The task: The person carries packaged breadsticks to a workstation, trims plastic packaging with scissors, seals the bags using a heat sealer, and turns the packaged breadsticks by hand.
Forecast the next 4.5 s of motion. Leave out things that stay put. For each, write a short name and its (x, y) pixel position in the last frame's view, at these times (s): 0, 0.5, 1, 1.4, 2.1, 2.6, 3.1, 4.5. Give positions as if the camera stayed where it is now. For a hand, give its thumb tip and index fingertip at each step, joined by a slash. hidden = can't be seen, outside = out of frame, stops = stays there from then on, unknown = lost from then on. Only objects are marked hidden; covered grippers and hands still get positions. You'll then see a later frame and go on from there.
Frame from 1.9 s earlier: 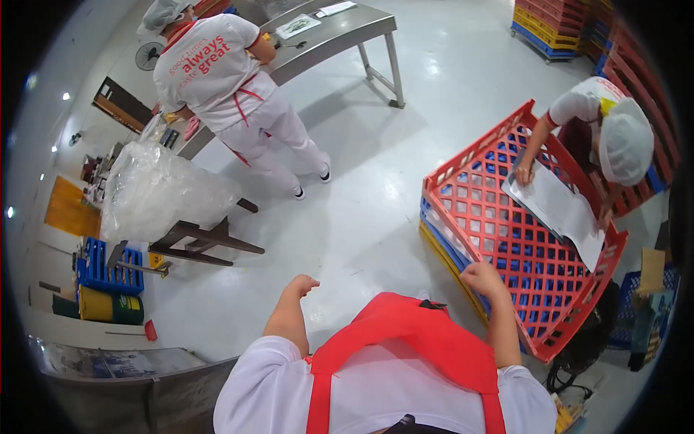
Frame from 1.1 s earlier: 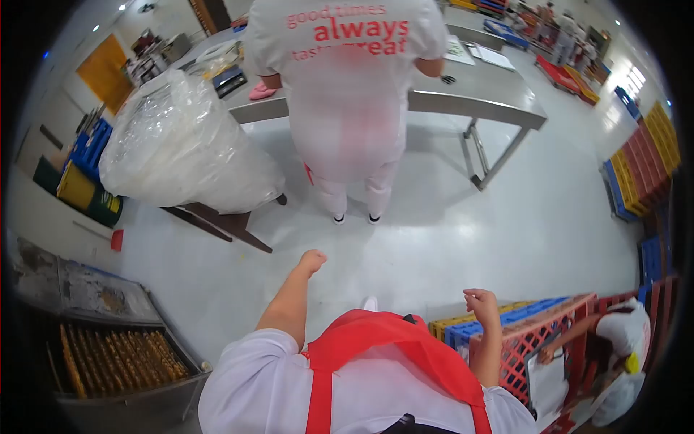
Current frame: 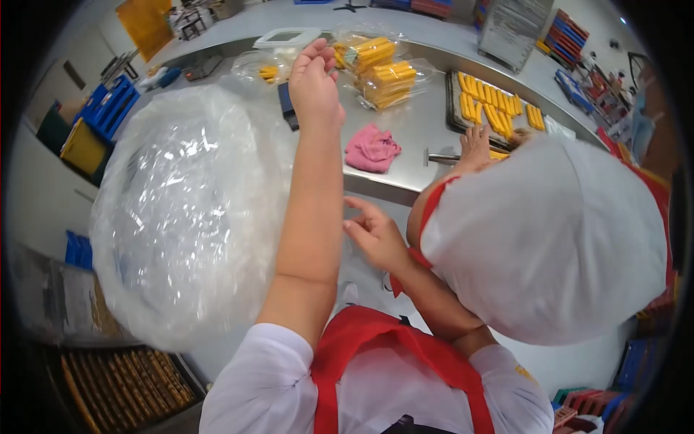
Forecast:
clear bag of yellow breadsticks: (372, 51) (372, 51) (371, 51) (375, 57) (382, 67) (385, 62) (414, 26) outside
bunch of bagged breadsticks: (388, 84) (388, 84) (388, 84) (394, 82) (401, 86) (408, 80) (444, 61) (449, 420)
left hand: (321, 56)/(326, 40) (338, 4)/outside (333, 45)/(340, 60) (353, 52)/(363, 70) (372, 49)/(388, 63) (374, 41)/(395, 51) (385, 2)/(414, 11) (499, 430)/(500, 427)
right hand: (346, 225)/(347, 204) (391, 190)/(403, 170) (448, 166)/(458, 155) (434, 130)/(441, 132) (411, 73)/(401, 81) (413, 73)/(412, 75) (455, 56)/(457, 53) outside

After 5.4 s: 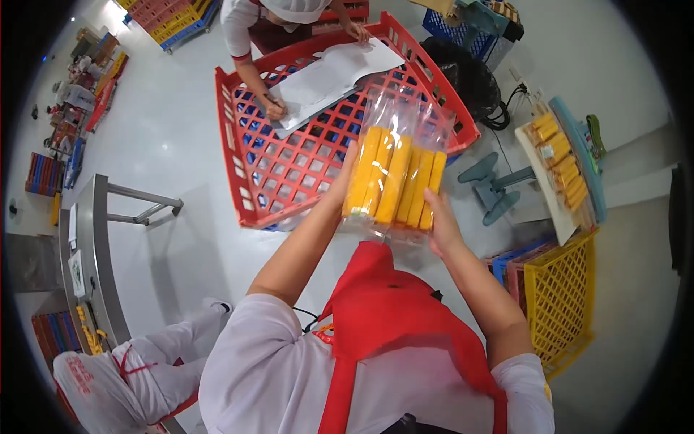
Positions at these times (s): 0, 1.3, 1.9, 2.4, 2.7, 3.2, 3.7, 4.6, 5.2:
clear bag of yellow breadsticks: (378, 168) (415, 95) (455, 61) (579, 103) (609, 126) (623, 143) (610, 140) (555, 93) (534, 57)
bunch of bagged breadsticks: (418, 187) (432, 110) (415, 102) stops
left hand: (349, 142)/(383, 142) (423, 89)/(404, 81) (446, 49)/(433, 37) (583, 93)/(566, 75) (623, 151)/(600, 101) (619, 164)/(625, 117) (603, 148)/(612, 109) (542, 70)/(555, 71) (522, 42)/(535, 42)
right hand: (426, 193)/(422, 181) (442, 110)/(448, 109) (471, 73)/(453, 69) (590, 130)/(575, 116) (610, 156)/(608, 142) (632, 159)/(624, 140) (613, 136)/(604, 120) (599, 160)/(597, 157) (597, 166)/(594, 158)

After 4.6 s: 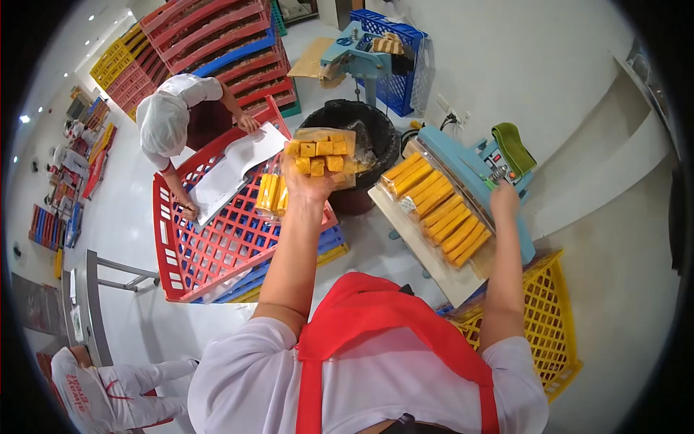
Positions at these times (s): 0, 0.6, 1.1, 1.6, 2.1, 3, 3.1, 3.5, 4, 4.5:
clear bag of yellow breadsticks: (322, 153) (329, 111) (324, 104) (318, 108) (318, 95) (304, 90) (302, 90) (309, 80) (308, 83) (312, 90)
green-handled scissors: (488, 181) (484, 181) (489, 183) (494, 188) (496, 200) (493, 202) (489, 179) (348, 126) (331, 120) (326, 116)
left hand: (289, 139)/(310, 128) (309, 103)/(324, 92) (302, 94)/(317, 83) (297, 96)/(312, 89) (293, 86)/(307, 80) (279, 82)/(294, 74) (273, 81)/(291, 70) (273, 76)/(293, 60) (274, 78)/(295, 63) (280, 84)/(302, 71)
right hand: (495, 186)/(494, 183) (500, 193)/(495, 184) (500, 195)/(496, 183) (505, 199)/(503, 187) (498, 212)/(499, 204) (501, 212)/(497, 195) (492, 196)/(492, 174) (367, 159)/(365, 123) (342, 152)/(349, 119) (336, 147)/(343, 118)

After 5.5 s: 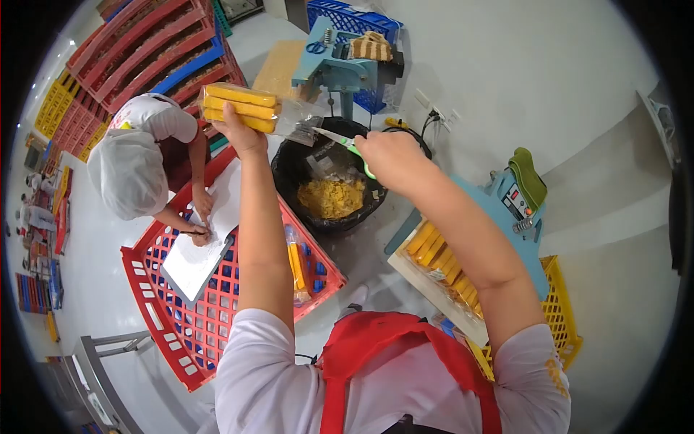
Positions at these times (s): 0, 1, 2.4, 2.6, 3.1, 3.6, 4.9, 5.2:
clear bag of yellow breadsticks: (249, 110) (301, 122) (338, 258) (333, 239) (365, 230) (263, 223) (445, 217) (434, 231)
green-handled scissors: (347, 144) (549, 213) (536, 267) (533, 253) (527, 230) hidden (532, 230) (532, 230)
left hand: (226, 107)/(220, 98) (269, 111)/(270, 99) (296, 252)/(323, 232) (296, 232)/(322, 211) (328, 215)/(353, 201) (237, 239)/(247, 211) (434, 247)/(403, 187) (438, 251)/(400, 187)
right hand: (374, 160)/(368, 152) (542, 220)/(543, 209) (453, 211)/(445, 192) (525, 217)/(531, 204) (528, 236)/(529, 232) (529, 222)/(530, 218) (475, 240)/(447, 234) (466, 259)/(447, 232)

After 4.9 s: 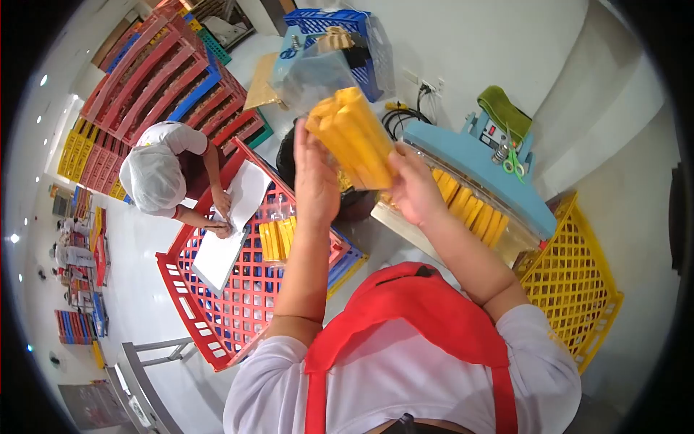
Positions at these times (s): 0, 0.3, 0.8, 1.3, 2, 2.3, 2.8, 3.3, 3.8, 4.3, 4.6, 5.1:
clear bag of yellow breadsticks: (347, 132) (335, 143) (345, 177) (338, 173) (332, 140) (353, 155) (518, 242) (524, 242) (479, 214) (503, 220) (514, 230) (453, 215)
left hand: (316, 146)/(307, 120) (318, 147)/(301, 119) (320, 164)/(346, 154) (314, 162)/(336, 152) (332, 140)/(306, 115) (356, 171)/(344, 116) (491, 245)/(536, 205) (511, 204)/(529, 207) (454, 226)/(480, 161) (485, 236)/(506, 163) (494, 245)/(523, 180) (442, 174)/(478, 182)
right hand: (397, 152)/(371, 153) (379, 164)/(368, 151) (316, 155)/(317, 167) (308, 154)/(313, 164) (358, 123)/(339, 123) (385, 133)/(378, 113) (528, 263)/(547, 212) (552, 198)/(545, 172) (510, 202)/(493, 159) (532, 219)/(530, 180) (541, 227)/(542, 189) (479, 172)/(465, 179)

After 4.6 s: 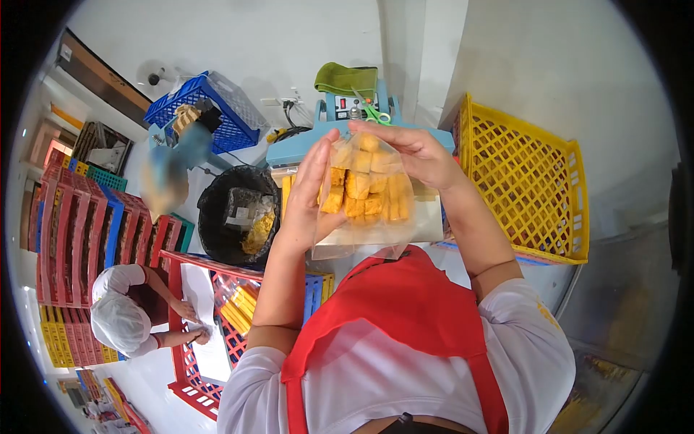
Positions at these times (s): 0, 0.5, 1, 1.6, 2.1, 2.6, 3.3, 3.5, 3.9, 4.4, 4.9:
clear bag of yellow breadsticks: (360, 182) (313, 207) (199, 224) (184, 226) (201, 219) (201, 219) (204, 218) (201, 221) (196, 223) stops
green-handled scissors: (372, 112) (372, 112) (369, 113) (298, 159) (218, 220) (212, 223) (214, 209) (213, 215) (213, 220) (213, 219) (206, 221)
left hand: (361, 207)/(329, 138) (283, 182)/(318, 165) (175, 222)/(184, 201) (160, 234)/(167, 214) (174, 221)/(188, 203) (178, 216)/(191, 203) (180, 213)/(196, 202) (178, 217)/(192, 206) (174, 222)/(187, 208) (172, 224)/(184, 209) (171, 230)/(184, 214)
right hand: (385, 159)/(361, 128) (302, 159)/(302, 173) (372, 113)/(378, 111) (308, 167)/(292, 136) (249, 218)/(237, 206) (242, 219)/(235, 210) (241, 204)/(233, 199) (241, 214)/(231, 205) (241, 222)/(227, 209) (241, 224)/(225, 212) (233, 223)/(222, 213)

